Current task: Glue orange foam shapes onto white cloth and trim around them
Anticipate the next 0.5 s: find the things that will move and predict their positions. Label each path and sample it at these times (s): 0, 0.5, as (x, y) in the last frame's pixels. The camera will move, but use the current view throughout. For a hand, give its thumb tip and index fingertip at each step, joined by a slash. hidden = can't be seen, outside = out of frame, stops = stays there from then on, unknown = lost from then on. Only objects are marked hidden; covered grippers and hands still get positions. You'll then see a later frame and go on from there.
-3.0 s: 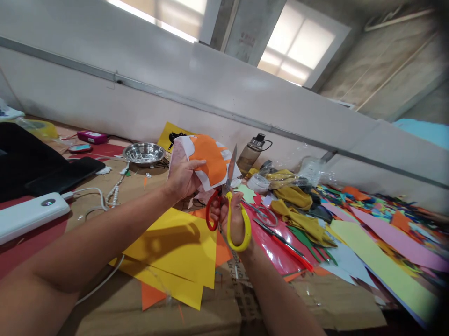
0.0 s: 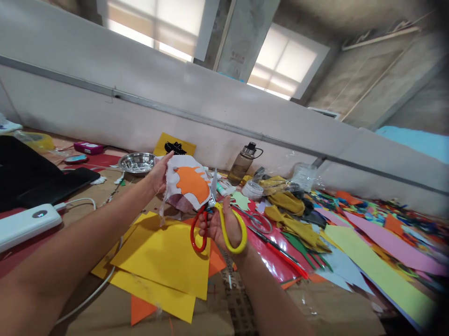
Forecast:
white cloth with orange foam shape: (189, 182) (200, 175)
right hand: (229, 193)/(205, 210) (241, 191)/(212, 203)

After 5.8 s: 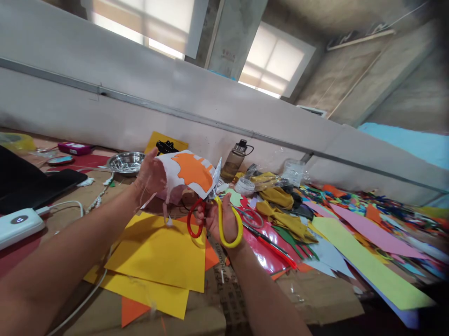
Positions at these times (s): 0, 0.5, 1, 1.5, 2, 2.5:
white cloth with orange foam shape: (189, 174) (191, 174) (193, 177) (190, 177) (172, 168) (179, 168)
left hand: (162, 148)/(179, 154) (185, 170)/(187, 166) (187, 177)/(191, 166) (182, 175)/(182, 167) (164, 163)/(175, 151) (166, 158)/(173, 148)

